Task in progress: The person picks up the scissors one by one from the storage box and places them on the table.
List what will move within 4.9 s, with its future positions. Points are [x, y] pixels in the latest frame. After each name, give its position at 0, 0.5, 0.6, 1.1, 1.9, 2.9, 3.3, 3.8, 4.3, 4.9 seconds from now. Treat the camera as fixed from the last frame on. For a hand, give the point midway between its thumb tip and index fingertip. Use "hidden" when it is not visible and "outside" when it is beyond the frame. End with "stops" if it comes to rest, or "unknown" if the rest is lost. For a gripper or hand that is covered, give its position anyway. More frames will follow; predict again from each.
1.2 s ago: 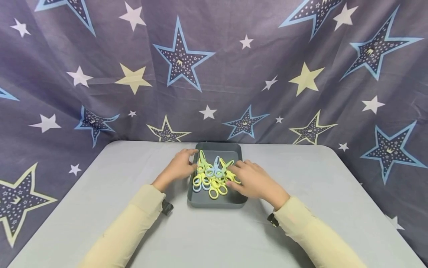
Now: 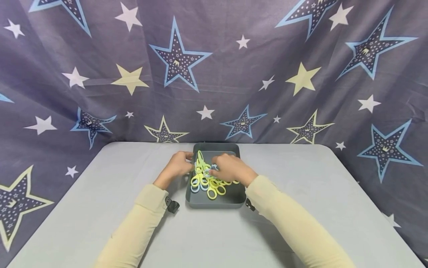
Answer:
blue scissors: [213, 167] hidden hidden hidden [211, 161] [214, 159] [218, 156] [229, 149] [246, 145] [254, 153]
right hand: [205, 168] [205, 168] [206, 169] [207, 172] [206, 176] [207, 172] [211, 168] [221, 159] [236, 154] [246, 160]

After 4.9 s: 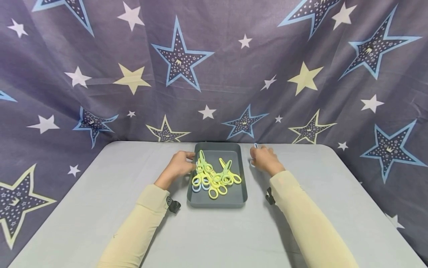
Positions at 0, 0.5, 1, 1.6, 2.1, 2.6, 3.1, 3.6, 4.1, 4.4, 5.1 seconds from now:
green scissors: [226, 171] [226, 171] [226, 171] [226, 171] [226, 171] [226, 171] hidden hidden hidden [218, 165] [215, 167]
right hand: [247, 160] [247, 163] [247, 164] [244, 158] [236, 155] [221, 161] [211, 169] [210, 174] [214, 176] [214, 178] [210, 179]

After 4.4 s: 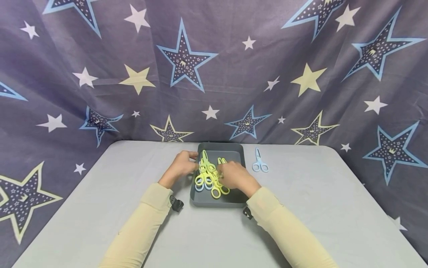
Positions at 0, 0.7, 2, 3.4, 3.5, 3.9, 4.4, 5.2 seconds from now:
green scissors: [221, 165] [218, 167] [217, 167] [233, 157] [235, 155] [250, 152] [266, 152] [272, 159]
right hand: [217, 178] [213, 178] [214, 179] [227, 166] [230, 164] [244, 159] [259, 157] [266, 163]

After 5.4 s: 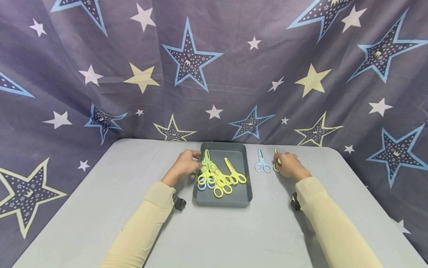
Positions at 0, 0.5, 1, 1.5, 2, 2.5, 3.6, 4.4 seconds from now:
right hand: [269, 164] [269, 164] [266, 159] [258, 157] [244, 157] [231, 163] [213, 178] [213, 177]

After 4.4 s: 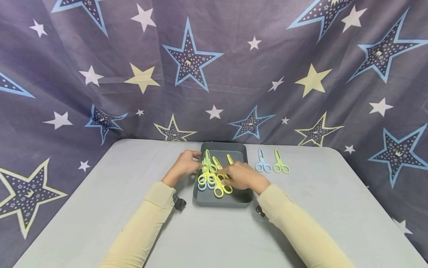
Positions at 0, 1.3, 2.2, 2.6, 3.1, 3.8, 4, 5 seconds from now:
yellow scissors: [220, 167] [222, 166] [221, 165] [220, 167] [220, 167] [214, 162] [214, 161] [224, 158]
right hand: [214, 177] [213, 169] [213, 173] [215, 174] [214, 175] [211, 171] [211, 171] [220, 166]

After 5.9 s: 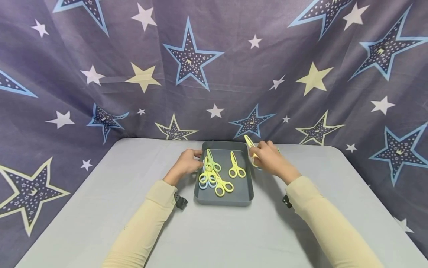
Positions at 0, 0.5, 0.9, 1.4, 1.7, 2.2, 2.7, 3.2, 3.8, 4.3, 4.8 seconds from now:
yellow scissors: [253, 149] [269, 149] [281, 150] [289, 152] [292, 155] [294, 158] [294, 160] stops
right hand: [247, 157] [262, 157] [272, 158] [281, 159] [284, 160] [286, 163] [286, 164] [284, 160] [271, 154] [257, 152] [240, 156]

